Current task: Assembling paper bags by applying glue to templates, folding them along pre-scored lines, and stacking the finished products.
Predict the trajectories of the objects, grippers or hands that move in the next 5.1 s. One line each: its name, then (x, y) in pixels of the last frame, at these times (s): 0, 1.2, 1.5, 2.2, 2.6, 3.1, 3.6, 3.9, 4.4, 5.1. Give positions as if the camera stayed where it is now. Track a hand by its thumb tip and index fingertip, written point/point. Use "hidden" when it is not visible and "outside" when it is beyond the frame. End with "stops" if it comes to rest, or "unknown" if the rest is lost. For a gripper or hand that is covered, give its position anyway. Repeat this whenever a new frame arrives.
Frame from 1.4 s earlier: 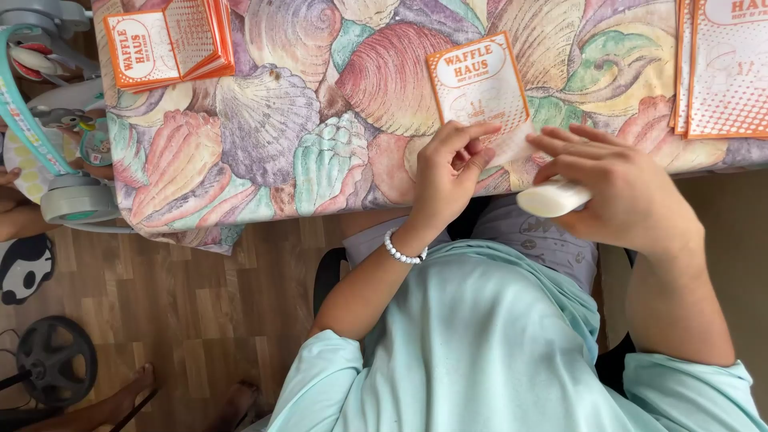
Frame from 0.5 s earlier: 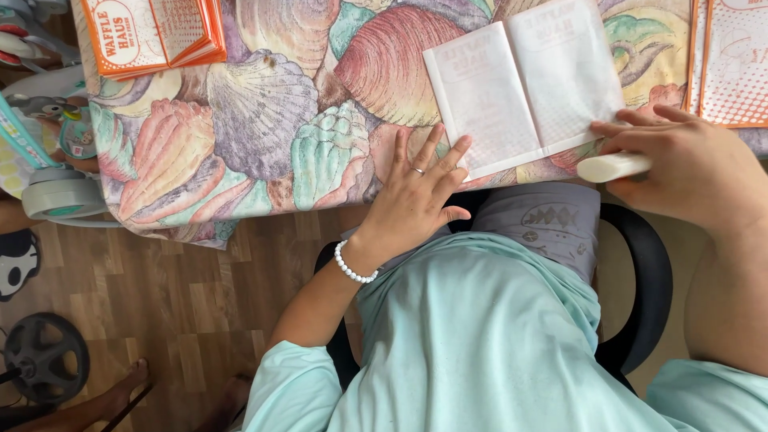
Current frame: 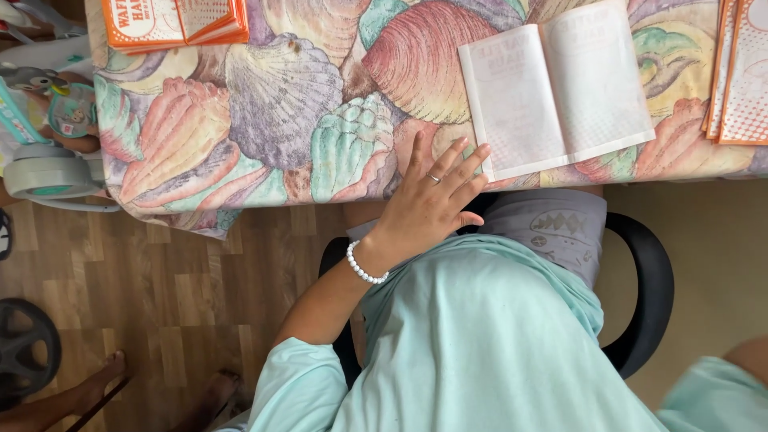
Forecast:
white glue bottle with red nozzle: hidden (566, 153) (566, 155) (585, 154) (610, 152) (656, 144) (694, 141) (715, 140) (731, 135) (622, 137)
left hand: (489, 226)/(487, 176) (472, 207)/(490, 184) (460, 201)/(490, 184) (461, 202)/(491, 185) (457, 197)/(487, 184) (462, 199)/(486, 183) (461, 196)/(488, 184) (460, 198)/(489, 184) (466, 198)/(491, 183) (434, 195)/(488, 183)
right hand: (714, 185)/(734, 157) (540, 139)/(556, 150) (542, 141)/(568, 154) (560, 139)/(579, 150) (588, 133)/(600, 143) (641, 126)/(665, 138) (692, 119)/(718, 120) (725, 116)/(742, 119) (747, 124)/(756, 126) (593, 125)/(632, 116)

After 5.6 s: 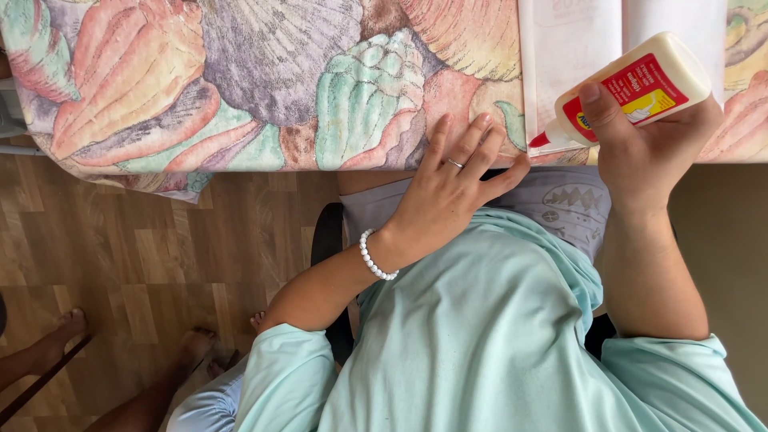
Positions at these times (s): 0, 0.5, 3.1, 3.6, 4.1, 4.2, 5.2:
single Waffle Haus paper bag: (612, 42) (609, 31) (624, 59) (641, 45) (641, 45) (641, 45) (569, 185)
white glue bottle with red nozzle: (628, 94) (632, 65) hidden hidden outside outside outside
left hand: (469, 167)/(524, 157) (467, 172)/(524, 158) (478, 176)/(521, 157) (479, 172)/(515, 159) outside outside (530, 128)/(576, 72)
right hand: (586, 79)/(605, 94) (589, 49)/(605, 66) unknown

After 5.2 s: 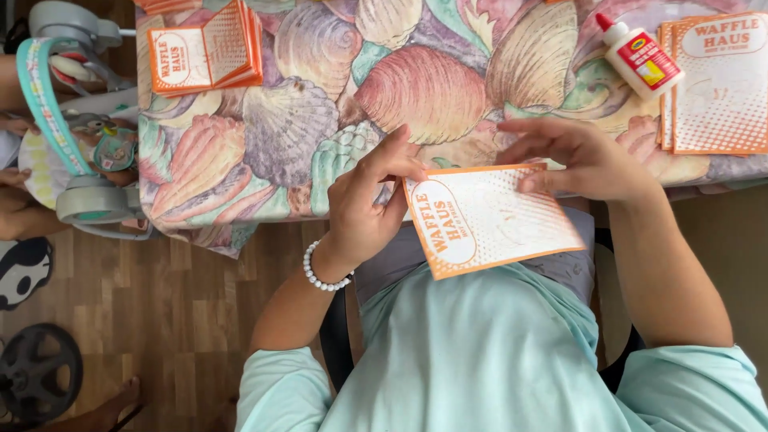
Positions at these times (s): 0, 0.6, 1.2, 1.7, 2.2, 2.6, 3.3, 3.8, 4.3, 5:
single Waffle Haus paper bag: (494, 220) (527, 198) (550, 198) (556, 203) (511, 199) (510, 188) (511, 191) (512, 190) (522, 209) (556, 206)
left hand: (412, 171)/(400, 134) (500, 203)/(499, 198) (502, 195)/(502, 187) (506, 205)/(502, 194) (445, 156)/(450, 139) (481, 212)/(476, 154) (488, 211)/(476, 155) (487, 189)/(472, 161) (508, 210)/(475, 136) (470, 184)/(469, 178)
right hand: (525, 189)/(500, 129) (538, 217)/(605, 94) (571, 199)/(668, 125) (596, 197)/(718, 127) (516, 132)/(527, 97) (514, 125)/(516, 91) (532, 141)/(524, 102) (618, 139)/(626, 106) (564, 227)/(632, 186) (619, 202)/(725, 150)

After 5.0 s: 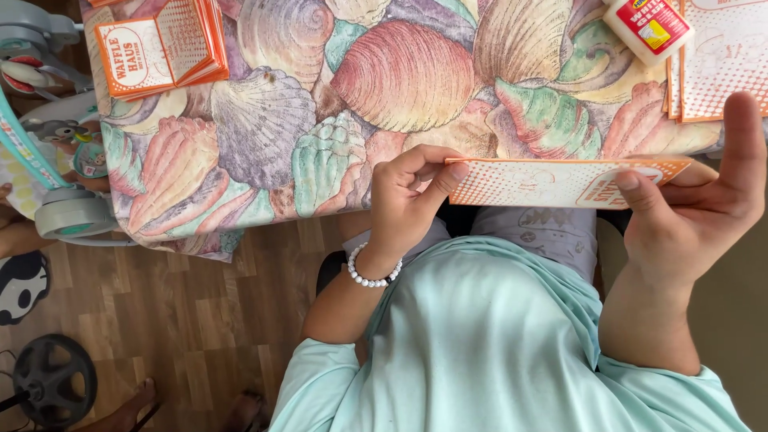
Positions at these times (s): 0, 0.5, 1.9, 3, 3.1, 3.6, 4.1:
single Waffle Haus paper bag: (558, 182) (563, 189) (519, 148) (515, 140) stops
left hand: (463, 168)/(461, 161) (461, 170)/(462, 169) (469, 201)/(463, 141) (463, 207)/(451, 141) (463, 207)/(451, 142) (462, 205)/(455, 148) (462, 207)/(461, 151)
right hand: (628, 175)/(749, 107) (645, 154)/(722, 115) (558, 99)/(590, 37) (490, 166)/(479, 112) (494, 161)/(483, 109) (565, 129)/(564, 73) (590, 124)/(600, 67)

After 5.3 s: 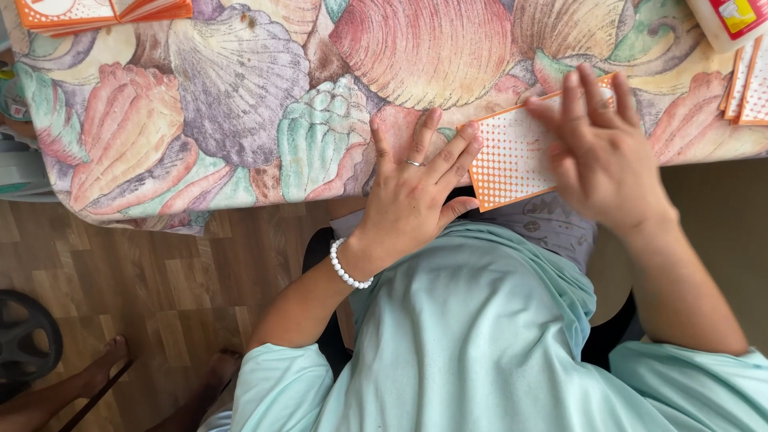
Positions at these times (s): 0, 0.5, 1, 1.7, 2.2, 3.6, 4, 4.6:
single Waffle Haus paper bag: (546, 142) (549, 144) (552, 146) (547, 142) (551, 144) outside hidden hidden
thin stack of flat Waffle Haus bags: (749, 84) (749, 84) (749, 84) (749, 84) (749, 84) (749, 84) outside (668, 46)
left hand: (484, 205)/(479, 137) (482, 205)/(480, 137) (482, 207)/(481, 139) (483, 208)/(480, 139) (484, 208)/(481, 139) (721, 141)/(700, 90) (670, 119)/(671, 37) (593, 85)/(594, 26)
right hand: (559, 146)/(558, 79) (630, 132)/(648, 55) (655, 111)/(687, 34) (562, 140)/(553, 80) (669, 117)/(699, 36) outside outside (630, 74)/outside

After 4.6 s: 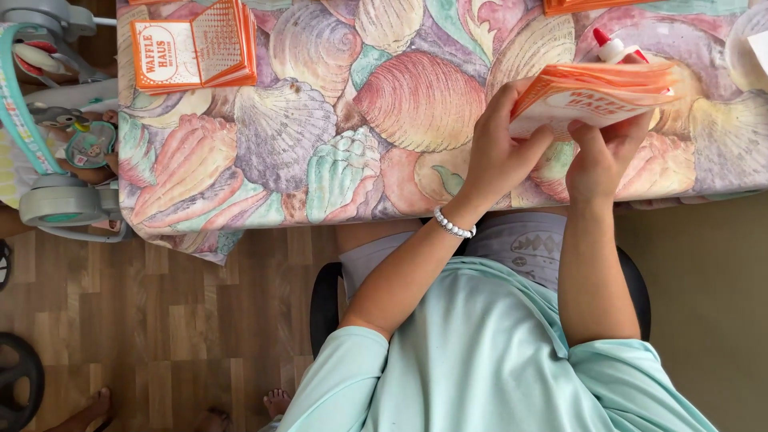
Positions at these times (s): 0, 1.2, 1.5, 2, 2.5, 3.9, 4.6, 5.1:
thin stack of flat Waffle Haus bags: (590, 98) (574, 116) (570, 110) (552, 111) outside outside outside outside
thick stack of flat Waffle Haus bags: (594, 5) (594, 5) (594, 5) (594, 5) (594, 5) outside (635, 26) (630, 11)
left hand: (546, 126)/(542, 88) (518, 140)/(517, 129) (516, 128)/(524, 106) (517, 117)/(523, 97) outside outside (598, 6)/outside outside
right hand: (576, 123)/(620, 73) (584, 147)/(630, 88) (580, 157)/(597, 132) (557, 139)/(556, 138) outside (765, 114)/outside outside outside

